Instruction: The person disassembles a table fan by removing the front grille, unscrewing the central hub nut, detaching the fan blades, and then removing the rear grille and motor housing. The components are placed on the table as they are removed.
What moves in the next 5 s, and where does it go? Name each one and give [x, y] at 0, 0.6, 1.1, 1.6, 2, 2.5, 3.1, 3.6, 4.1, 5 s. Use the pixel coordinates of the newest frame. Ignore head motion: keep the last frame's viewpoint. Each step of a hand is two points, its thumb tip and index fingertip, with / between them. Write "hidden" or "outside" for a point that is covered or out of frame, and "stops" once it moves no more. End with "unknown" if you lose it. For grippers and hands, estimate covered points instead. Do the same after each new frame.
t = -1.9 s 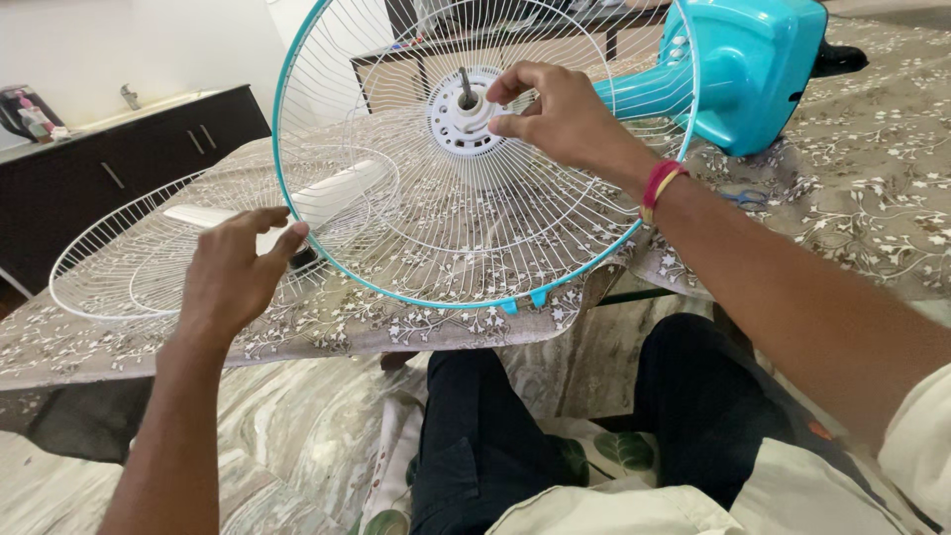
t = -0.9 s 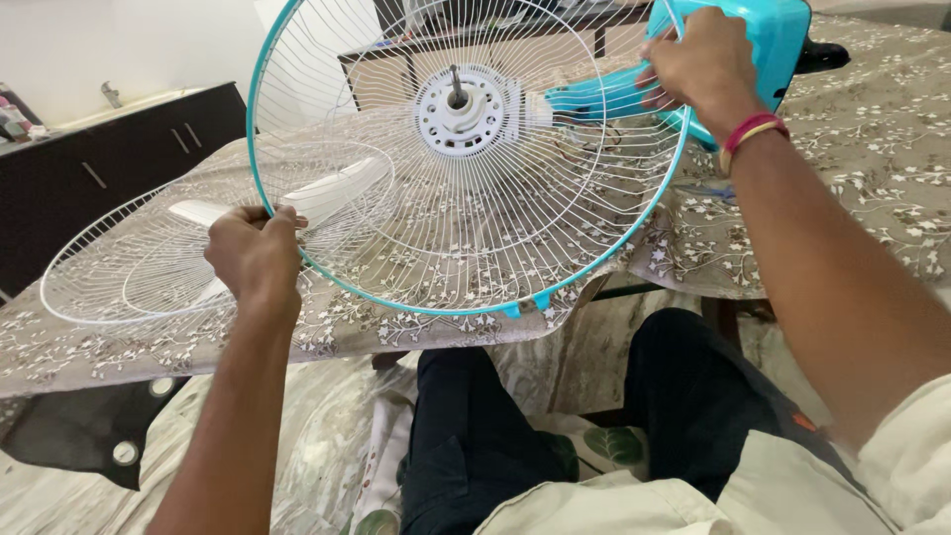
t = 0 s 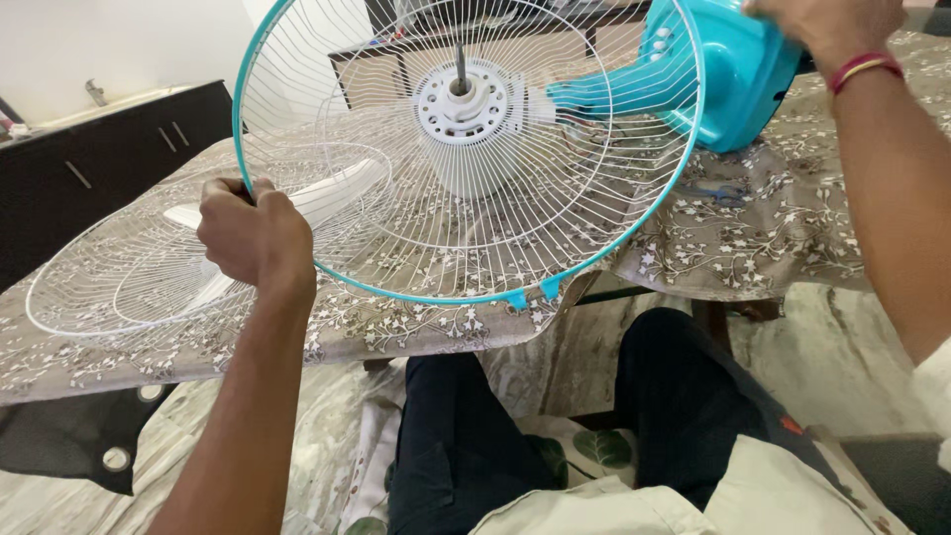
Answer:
teal table fan body with motor: [687, 79] [708, 20] [748, 57] [725, 44] stops
teal-rimmed wire fan grille: [467, 119] [491, 98] [534, 100] [528, 100] stops
white plastic lock nut: [464, 97] [464, 97] [464, 97] [464, 97] [516, 90] [521, 84] [511, 82] [514, 85] [510, 84] [515, 76]
left hand: [262, 185]/[255, 197] [287, 166]/[293, 174] [342, 134]/[344, 148] [354, 182]/[328, 163] [456, 192]/[444, 158] [481, 211]/[467, 168] [462, 212]/[457, 182] [488, 220]/[464, 220] [507, 229]/[462, 268] [497, 121]/[478, 88]
right hand: outside [761, 35]/[796, 8] [804, 46]/[852, 14] outside [504, 103]/[527, 60] [510, 102]/[517, 69] [520, 113]/[487, 74] [517, 107]/[504, 83] [511, 112]/[498, 82] [539, 85]/[534, 61]

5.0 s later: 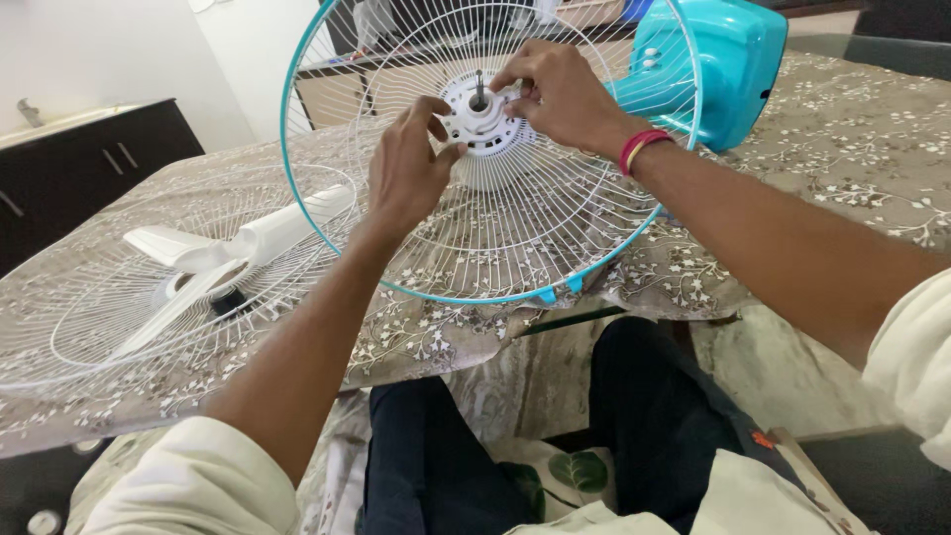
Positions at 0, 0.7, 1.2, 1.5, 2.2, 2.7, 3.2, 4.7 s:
left hand: [464, 149]/[444, 117] [490, 143]/[470, 97] [492, 136]/[468, 96] [494, 142]/[474, 89] [506, 114]/[484, 96] [494, 99]/[480, 89] [488, 101]/[472, 98] [494, 100]/[459, 108]
right hand: [505, 114]/[498, 91] [507, 107]/[493, 81] [510, 104]/[499, 82] [513, 107]/[503, 85] [510, 108]/[500, 85] [509, 106]/[522, 94] [486, 85]/[494, 78] [482, 136]/[500, 99]

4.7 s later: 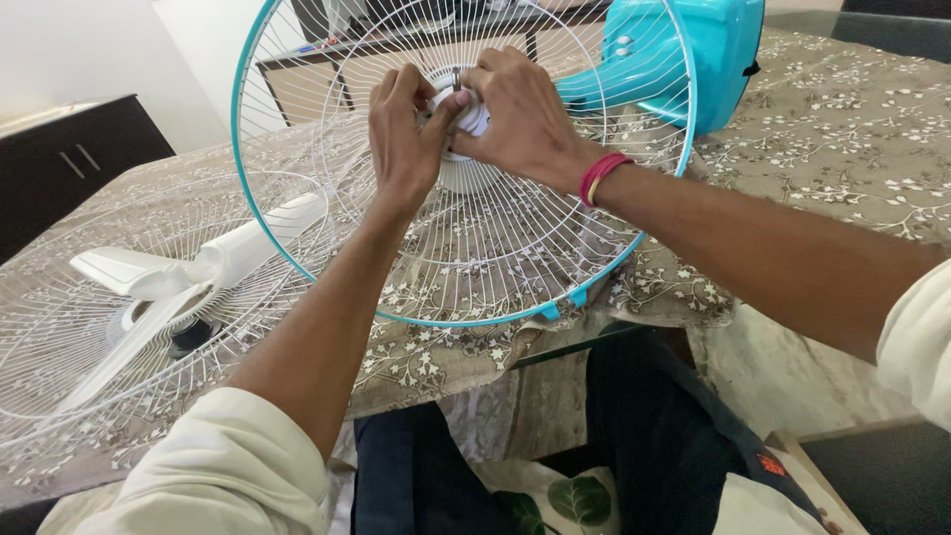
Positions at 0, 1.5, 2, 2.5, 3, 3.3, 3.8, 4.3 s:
left hand: [469, 96]/[431, 106] [465, 214]/[425, 155] [420, 270]/[401, 249] [420, 270]/[407, 262] [422, 267]/[409, 260] [434, 231]/[414, 198] [480, 187]/[422, 99] [470, 183]/[413, 86]
right hand: [458, 137]/[475, 95] [473, 124]/[434, 96] [458, 144]/[446, 94] [474, 114]/[443, 79] [454, 136]/[457, 90] [469, 138]/[438, 79] [480, 136]/[491, 88] [487, 104]/[485, 77]

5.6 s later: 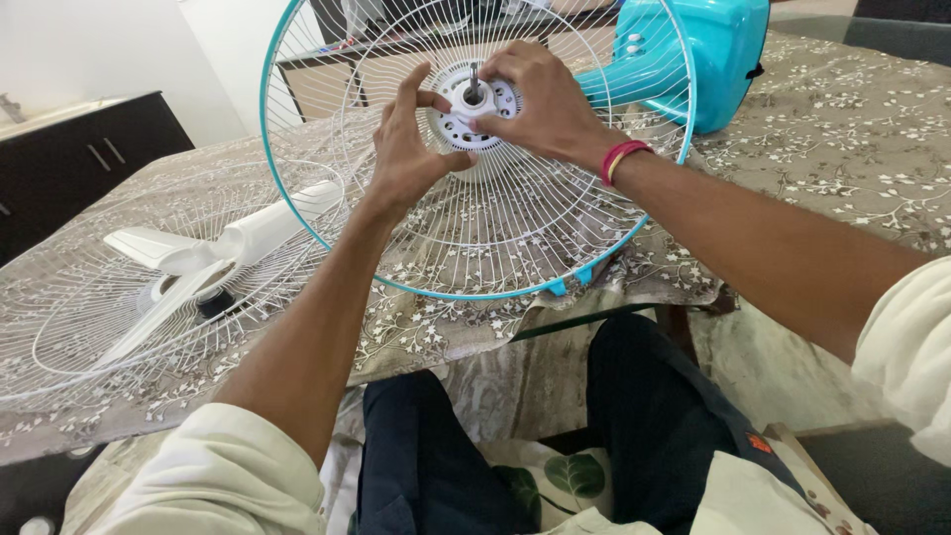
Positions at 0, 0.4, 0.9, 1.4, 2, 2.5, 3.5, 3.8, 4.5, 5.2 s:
left hand: [469, 170]/[423, 67] [470, 173]/[427, 72] [464, 143]/[441, 79] [468, 143]/[438, 92] [471, 147]/[450, 75] [469, 149]/[436, 80] [469, 147]/[436, 100] [469, 145]/[435, 97] [471, 147]/[434, 87] [472, 150]/[436, 75]
right hand: [480, 122]/[489, 85] [464, 89]/[476, 76] [451, 90]/[463, 80] stops

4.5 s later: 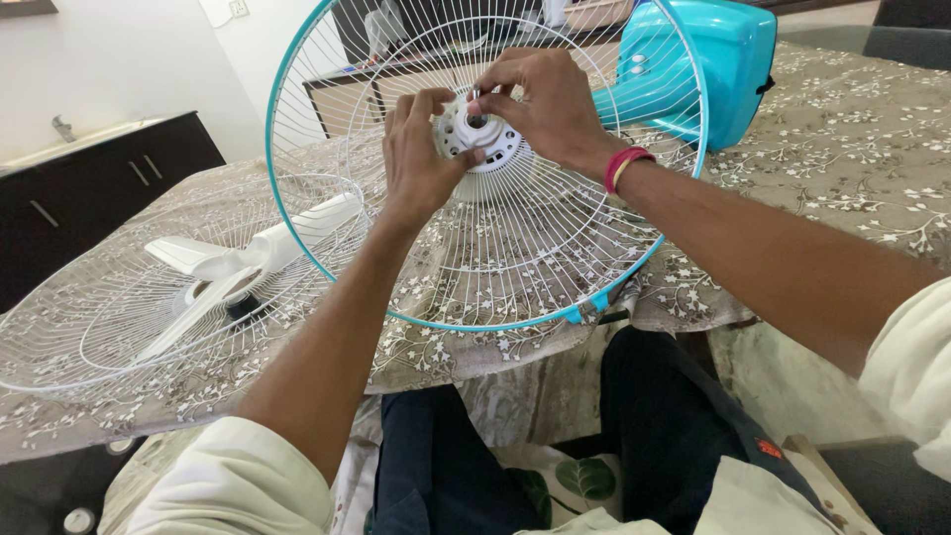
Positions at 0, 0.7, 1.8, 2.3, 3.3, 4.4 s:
left hand: [485, 161]/[450, 104] [486, 164]/[452, 93] [482, 163]/[442, 122] [482, 162]/[444, 125] [481, 160]/[450, 93] [479, 163]/[445, 95]

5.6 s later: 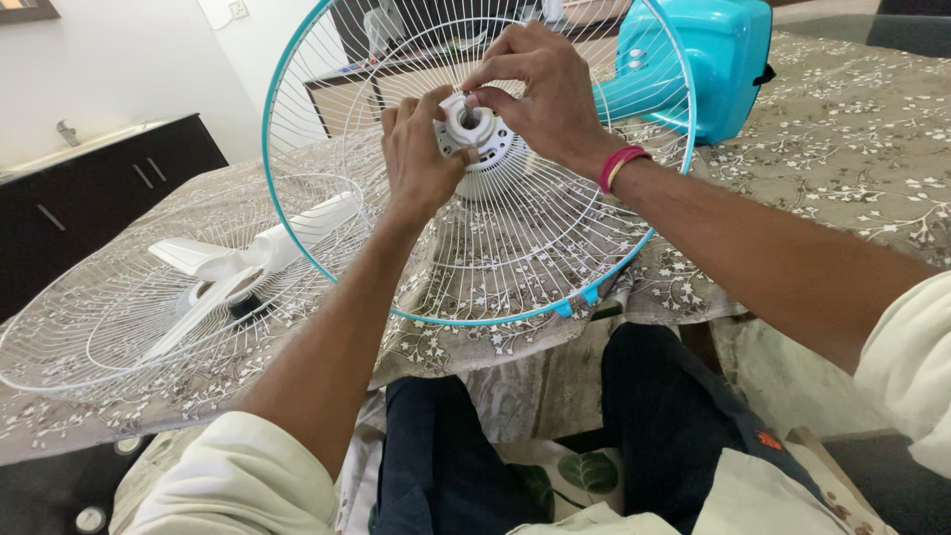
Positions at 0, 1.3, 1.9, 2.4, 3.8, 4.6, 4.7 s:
teal-rimmed wire fan grille: [478, 146] [478, 146] [478, 146] [478, 146] [478, 146] [480, 160] [480, 167]
left hand: [475, 158]/[445, 93] [473, 159]/[458, 88] [472, 165]/[444, 141] [469, 161]/[449, 100] [448, 112]/[463, 110] [451, 126]/[477, 126] [453, 133]/[478, 134]
right hand: [468, 104]/[469, 90] [467, 106]/[468, 93] [466, 110]/[469, 97] [467, 111]/[468, 98] [468, 109]/[474, 97] [571, 9]/outside [592, 17]/outside

